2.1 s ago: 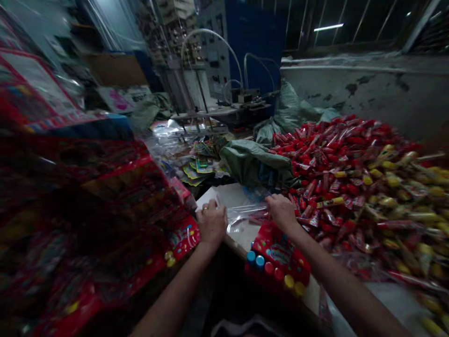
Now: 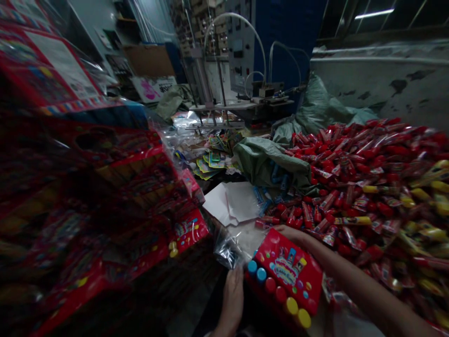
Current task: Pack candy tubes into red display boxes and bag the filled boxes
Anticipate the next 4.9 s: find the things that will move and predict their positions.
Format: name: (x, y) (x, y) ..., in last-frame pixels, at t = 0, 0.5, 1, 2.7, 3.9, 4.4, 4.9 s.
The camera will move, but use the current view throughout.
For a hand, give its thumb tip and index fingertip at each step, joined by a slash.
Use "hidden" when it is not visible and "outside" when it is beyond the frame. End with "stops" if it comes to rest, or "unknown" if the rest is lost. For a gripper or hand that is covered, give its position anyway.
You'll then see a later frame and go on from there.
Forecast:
clear plastic bag: (242, 242) (248, 236) (281, 253) hidden hidden hidden (279, 266)
red display box filled with candy tubes: (286, 276) (280, 279) (281, 302) hidden hidden hidden (279, 271)
left hand: (242, 267)/(244, 264) (243, 252)/(248, 255) (263, 253)/(263, 261) unknown
right hand: (285, 228)/(284, 231) (276, 226)/(273, 232) (301, 287)/(283, 281) unknown

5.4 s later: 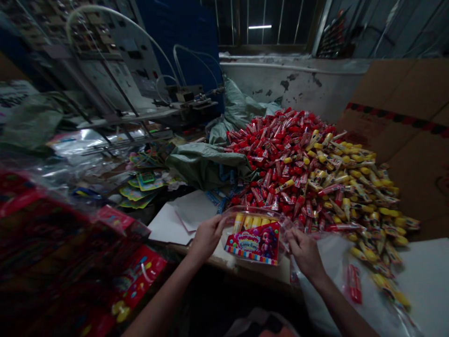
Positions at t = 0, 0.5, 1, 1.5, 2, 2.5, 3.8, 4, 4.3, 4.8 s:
clear plastic bag: (254, 235) (254, 237) (259, 229) (257, 228) (247, 242) (253, 236) (248, 228) (250, 227) (252, 230) (260, 233)
red display box filled with candy tubes: (254, 239) (253, 239) (259, 232) (256, 232) (246, 241) (253, 237) (249, 231) (250, 230) (252, 232) (260, 235)
left hand: (227, 217)/(224, 232) (228, 212)/(224, 226) (231, 210)/(235, 210) (231, 205)/(233, 209) (234, 211)/(240, 209) (233, 212)/(239, 213) (220, 207)/(224, 209) (220, 207)/(224, 209) (220, 209)/(224, 211) (256, 260)/(255, 240)
right hand: (287, 231)/(289, 245) (286, 232)/(286, 243) (285, 218)/(286, 213) (288, 200)/(286, 195) (238, 209)/(235, 207) (249, 202)/(245, 201) unknown

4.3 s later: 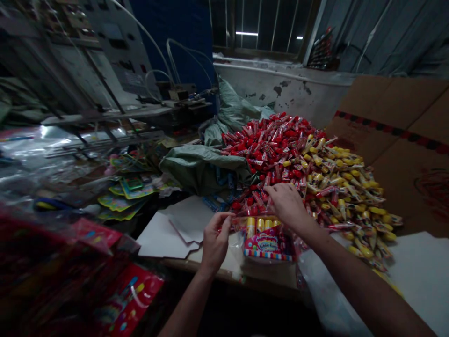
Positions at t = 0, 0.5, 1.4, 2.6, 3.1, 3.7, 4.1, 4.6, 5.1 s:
clear plastic bag: (267, 238) (274, 240) (273, 237) (279, 236) (278, 240) (277, 239) (276, 241) stops
red display box filled with candy tubes: (267, 240) (275, 242) (273, 237) (276, 236) (275, 239) (273, 238) stops
left hand: (232, 217)/(235, 219) (272, 270)/(268, 248) (266, 244)/(265, 248) (282, 274)/(282, 236) (278, 276)/(278, 243) unknown
right hand: (269, 200)/(265, 191) (282, 219)/(280, 222) (276, 250)/(277, 254) (283, 264)/(274, 260) (301, 258)/(307, 249) (292, 249)/(292, 244) (312, 263)/(306, 260) (301, 276)/(290, 257) (295, 282)/(299, 258)

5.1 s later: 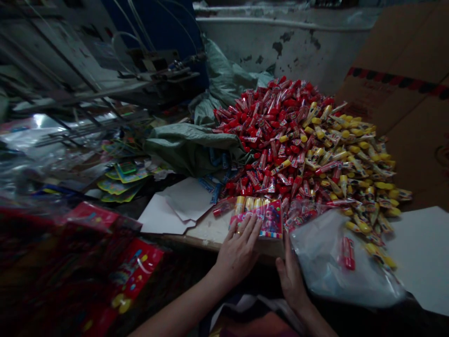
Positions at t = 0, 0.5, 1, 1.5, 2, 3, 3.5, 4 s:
clear plastic bag: (260, 219) (250, 218) (246, 222) (245, 220) (245, 221) (260, 252) (150, 274) (123, 281)
red display box filled with candy tubes: (257, 218) (251, 217) (249, 221) (248, 220) (247, 220) (260, 252) (150, 274) (123, 281)
left hand: (261, 252)/(262, 221) (250, 260)/(254, 241) (222, 224)/(214, 218) (217, 220)/(216, 229) (223, 228)/(224, 239) (226, 254)/(241, 252) (85, 312)/(116, 284) (81, 333)/(91, 320)
right hand: (278, 256)/(286, 234) (249, 226)/(247, 206) stops

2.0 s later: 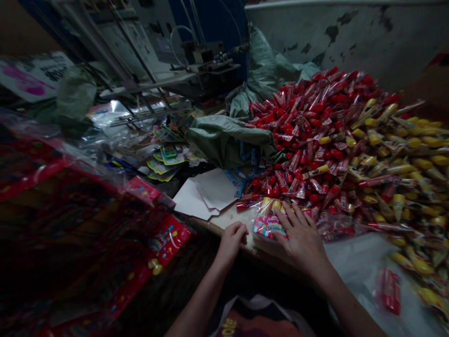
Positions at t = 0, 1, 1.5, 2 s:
clear plastic bag: (271, 222) (281, 258) (180, 249) (159, 249)
red display box filled with candy tubes: (273, 222) (281, 258) (180, 249) (159, 249)
left hand: (247, 224)/(247, 234) (247, 250)/(261, 251) (132, 265)/(154, 249) (128, 281)/(135, 271)

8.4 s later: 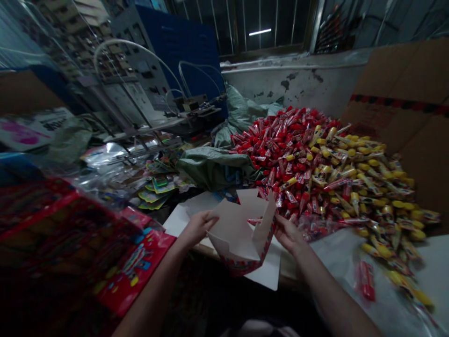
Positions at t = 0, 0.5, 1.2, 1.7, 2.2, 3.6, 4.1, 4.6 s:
empty red and white folding display box: (243, 234) (237, 230) (242, 244) (276, 254) (264, 257) (250, 250) stops
left hand: (220, 215)/(221, 218) (258, 242)/(254, 218) (264, 254)/(250, 228) (274, 279)/(271, 260) (266, 278)/(269, 269) (215, 238)/(231, 226) (236, 232)/(235, 220) (224, 249)/(219, 247)
right hand: (271, 212)/(272, 211) (263, 229)/(264, 225) (265, 238)/(264, 233) (285, 257)/(283, 242) (272, 263)/(263, 244) (265, 236)/(267, 224) (268, 239)/(260, 231) (255, 237)/(255, 227)

